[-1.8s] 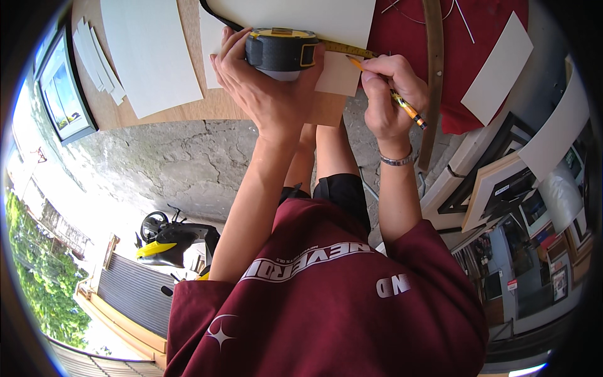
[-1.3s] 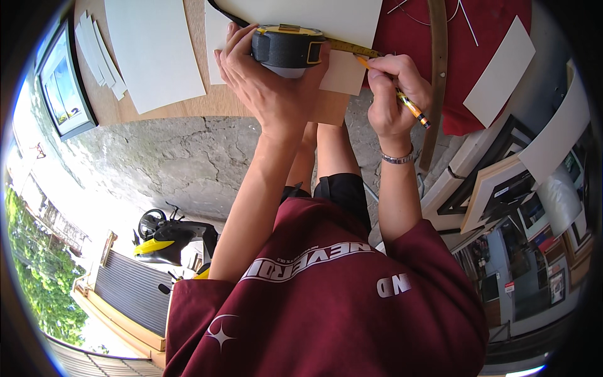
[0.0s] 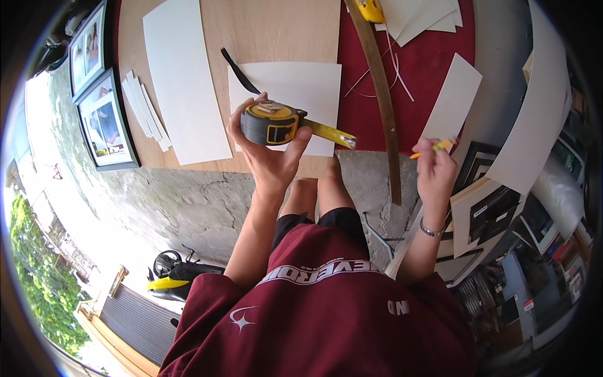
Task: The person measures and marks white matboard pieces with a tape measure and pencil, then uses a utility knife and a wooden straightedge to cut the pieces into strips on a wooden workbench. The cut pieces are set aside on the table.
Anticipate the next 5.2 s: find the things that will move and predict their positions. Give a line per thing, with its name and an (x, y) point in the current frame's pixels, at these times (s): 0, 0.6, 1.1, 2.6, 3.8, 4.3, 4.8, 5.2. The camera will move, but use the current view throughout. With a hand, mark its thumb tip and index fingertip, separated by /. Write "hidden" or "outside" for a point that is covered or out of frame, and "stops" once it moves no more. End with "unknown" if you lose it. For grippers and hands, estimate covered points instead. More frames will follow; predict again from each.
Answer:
yellow and black tape measure: (270, 123) (437, 79) (432, 74) stops
orange pencil: (433, 148) (423, 114) stops
wide white matboard piece: (290, 94) (290, 94) (286, 108) (220, 97) (243, 62) stops
small narrow matboard piece: (452, 102) (452, 102) (452, 102) (452, 102) (452, 102) (452, 102) (452, 114) (310, 62)
yellow utility knife: (369, 9) (369, 9) (369, 9) (369, 9) outside (424, 149) (464, 134) (356, 121)
left hand: (310, 128)/(250, 102) (426, 94)/(441, 58) (283, 130)/(238, 114) (171, 129)/(173, 117) unknown
right hand: (418, 140)/(418, 143) (403, 146)/(404, 149) (343, 133)/(354, 114) (261, 120)/(261, 103) outside/(403, 2) (419, 140)/(426, 145) (448, 126)/(464, 134) (325, 113)/(336, 114)

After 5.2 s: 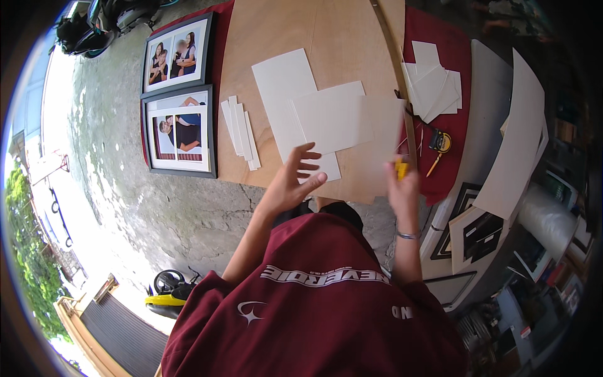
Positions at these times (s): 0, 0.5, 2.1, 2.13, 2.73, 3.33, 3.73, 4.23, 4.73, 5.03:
small narrow matboard piece: (382, 134) (285, 137) (290, 144) stops
yellow utility knife: (401, 169) (420, 195) (326, 218) stops
long wooden straightedge: (400, 90) (416, 95) (304, 134) stops
left hand: (324, 173)/(312, 147) (281, 146)/(277, 146) (306, 151)/(294, 112) stops
right hand: (387, 163)/(390, 164) (416, 196)/(431, 193) (325, 215)/(331, 215) (326, 214)/(332, 214) (325, 209)/(334, 203) (322, 208)/(329, 195) stops

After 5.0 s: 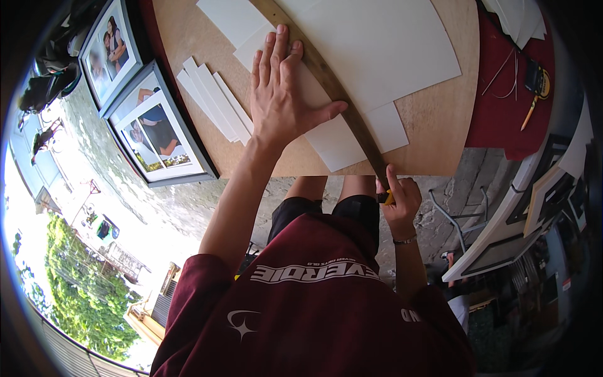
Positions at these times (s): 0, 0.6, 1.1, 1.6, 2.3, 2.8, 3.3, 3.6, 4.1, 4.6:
yellow utility knife: (386, 198) (387, 198) (399, 198) (394, 87) (338, 38) (335, 36) (336, 37) (340, 43) (355, 73) (372, 105)
long wooden straightedge: (327, 79) (328, 80) (329, 80) (327, 66) (335, 67) (337, 66) (339, 69) stops
left hand: (344, 105)/(297, 42) (335, 90)/(298, 40) (337, 92)/(298, 40) (340, 90)/(299, 33) (346, 91)/(307, 31) (347, 87)/(310, 30) (346, 87)/(309, 32) (348, 87)/(310, 31) (343, 87)/(308, 32) unknown
right hand: (380, 181)/(389, 165) (379, 182)/(388, 165) (389, 186)/(404, 167) (390, 91)/(388, 67) (319, 32)/(318, 15) (318, 30)/(314, 10) (321, 34)/(315, 11) (325, 39)/(321, 16) (344, 74)/(342, 48) (364, 108)/(358, 79)

